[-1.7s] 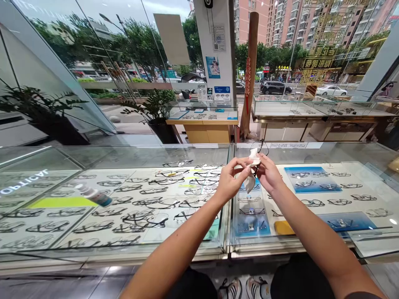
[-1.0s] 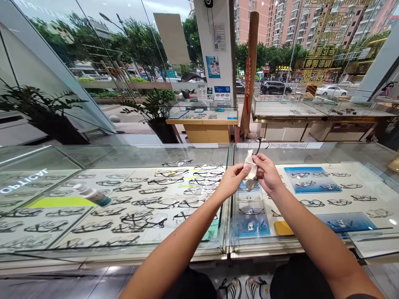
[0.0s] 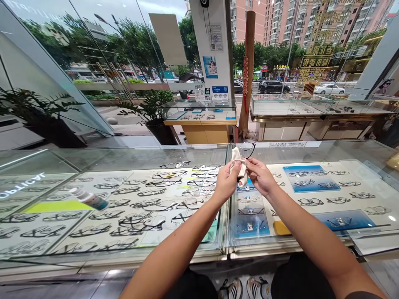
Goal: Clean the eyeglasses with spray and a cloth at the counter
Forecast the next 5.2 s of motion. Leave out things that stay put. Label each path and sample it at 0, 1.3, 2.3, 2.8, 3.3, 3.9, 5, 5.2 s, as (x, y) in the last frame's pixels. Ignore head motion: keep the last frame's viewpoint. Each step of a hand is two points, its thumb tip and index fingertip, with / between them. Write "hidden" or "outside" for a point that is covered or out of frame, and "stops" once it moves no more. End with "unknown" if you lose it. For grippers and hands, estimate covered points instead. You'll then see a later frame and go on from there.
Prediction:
white cleaning cloth: (239, 164) (232, 156) (237, 165) (233, 164) (238, 165) (235, 166) (236, 169) (234, 170)
black half-rim eyeglasses: (245, 162) (244, 163) (247, 163) (242, 164) (244, 164) (242, 168) stops
left hand: (242, 160)/(241, 172) (230, 152)/(239, 157) (233, 154)/(232, 160) (233, 154)/(225, 152) (243, 161)/(238, 153) (235, 154)/(231, 151) (243, 162)/(230, 151) (235, 154)/(228, 152)
right hand: (243, 161)/(243, 161) (242, 164)/(246, 169) (246, 162)/(249, 167) (239, 169)/(245, 174) (241, 167)/(245, 172) (239, 170)/(244, 174) (240, 170)/(238, 172) (238, 173)/(243, 177)

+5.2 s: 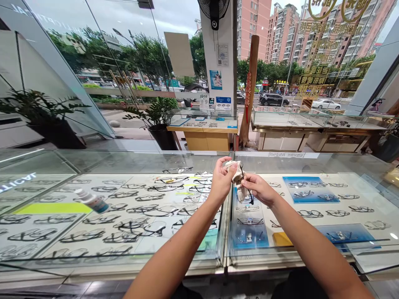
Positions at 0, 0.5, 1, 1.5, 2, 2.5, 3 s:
white cleaning cloth: (238, 177) (246, 171) (255, 202) (257, 210) stops
black half-rim eyeglasses: (243, 179) (263, 164) (273, 158) (260, 166) (257, 176) (257, 170) (233, 116)
left hand: (238, 162)/(231, 160) (243, 166)/(236, 161) (263, 196)/(264, 185) (241, 170)/(240, 166) (251, 181)/(246, 159) (251, 177)/(243, 153) (225, 129)/(195, 105)
right hand: (241, 181)/(244, 185) (261, 159)/(260, 160) (273, 152)/(274, 156) (260, 165)/(262, 171) (256, 176)/(260, 181) (263, 170)/(260, 176) (253, 153)/(273, 109)

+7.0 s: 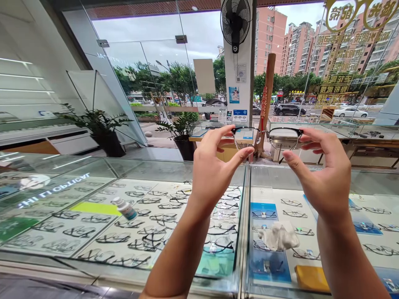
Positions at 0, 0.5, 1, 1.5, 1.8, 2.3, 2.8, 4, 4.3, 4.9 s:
left hand: (254, 148)/(238, 127) (255, 147)/(237, 129) (257, 148)/(237, 128) (255, 146)/(237, 128) (255, 147)/(239, 128) (258, 150)/(239, 125) (256, 149)/(236, 122) (261, 155)/(240, 124) (262, 155)/(241, 124) (261, 159)/(239, 124)
right hand: (285, 151)/(297, 129) (284, 149)/(292, 129) (282, 149)/(289, 129) (288, 149)/(295, 126) (289, 151)/(298, 124) (301, 141)/(302, 123) (314, 140)/(310, 127) (315, 136)/(308, 134) stops

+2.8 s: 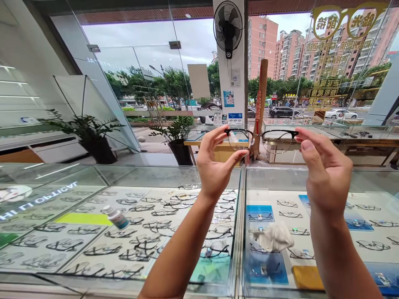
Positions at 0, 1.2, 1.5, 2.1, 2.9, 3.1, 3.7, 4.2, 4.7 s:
black half-rim eyeglasses: (258, 138) (262, 143) (262, 142) (263, 143) (258, 145) (264, 155) (268, 167) (273, 151) (263, 155)
left hand: (248, 152)/(228, 126) (253, 158)/(232, 128) (254, 158)/(233, 128) (253, 162)/(230, 128) (240, 157)/(226, 125) (238, 153)/(241, 134) (249, 150)/(257, 159) (254, 147)/(261, 159) (263, 166)/(260, 171)
right hand: (302, 141)/(297, 130) (302, 138)/(296, 136) (303, 138)/(297, 137) (301, 138)/(296, 137) (301, 140)/(293, 144) (277, 155)/(277, 139) (261, 173)/(257, 151) (268, 162)/(267, 154) (265, 157)/(268, 164)

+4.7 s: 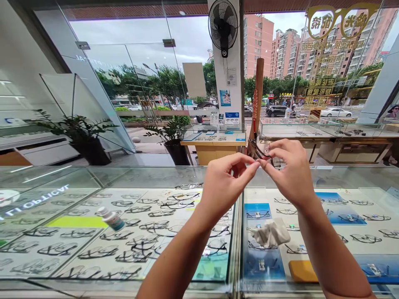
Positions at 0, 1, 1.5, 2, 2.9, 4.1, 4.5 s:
black half-rim eyeglasses: (259, 153) (250, 154) (251, 151) (248, 150) (163, 214) (170, 216) (171, 219)
left hand: (259, 163)/(256, 168) (256, 159)/(252, 164) (252, 158)/(247, 161) (245, 160)/(240, 164) (169, 205)/(163, 209) (173, 204)/(174, 203) (175, 200)/(176, 205)
right hand: (261, 155)/(264, 162) (250, 166)/(245, 159) (244, 170)/(240, 160) (246, 169)/(242, 160) (252, 167)/(248, 156) (251, 173)/(246, 159) (258, 170)/(252, 164)

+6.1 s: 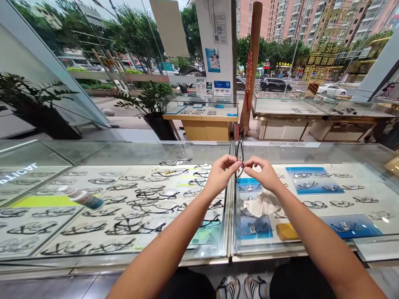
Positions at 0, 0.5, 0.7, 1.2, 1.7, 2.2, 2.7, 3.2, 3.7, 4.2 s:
thin dark-framed eyeglasses: (239, 161) (243, 159) (243, 158) (242, 158) (243, 159) (246, 159) (243, 161) (238, 156) (247, 158) (254, 156)
left hand: (243, 162)/(237, 165) (246, 168)/(241, 161) (244, 167)/(240, 159) (241, 166)/(240, 159) (244, 168)/(242, 161) (247, 170)/(244, 161) (240, 161)/(235, 154) (243, 164)/(238, 157) (251, 172)/(239, 161) (184, 182)/(183, 189)
right hand: (243, 168)/(244, 170) (246, 165)/(248, 168) (248, 162)/(249, 165) (266, 151)/(265, 147) (254, 156)/(264, 153) (251, 158)/(263, 154) (259, 162)/(264, 156) (246, 164)/(245, 160) (242, 161)/(240, 165) (251, 154)/(248, 159)

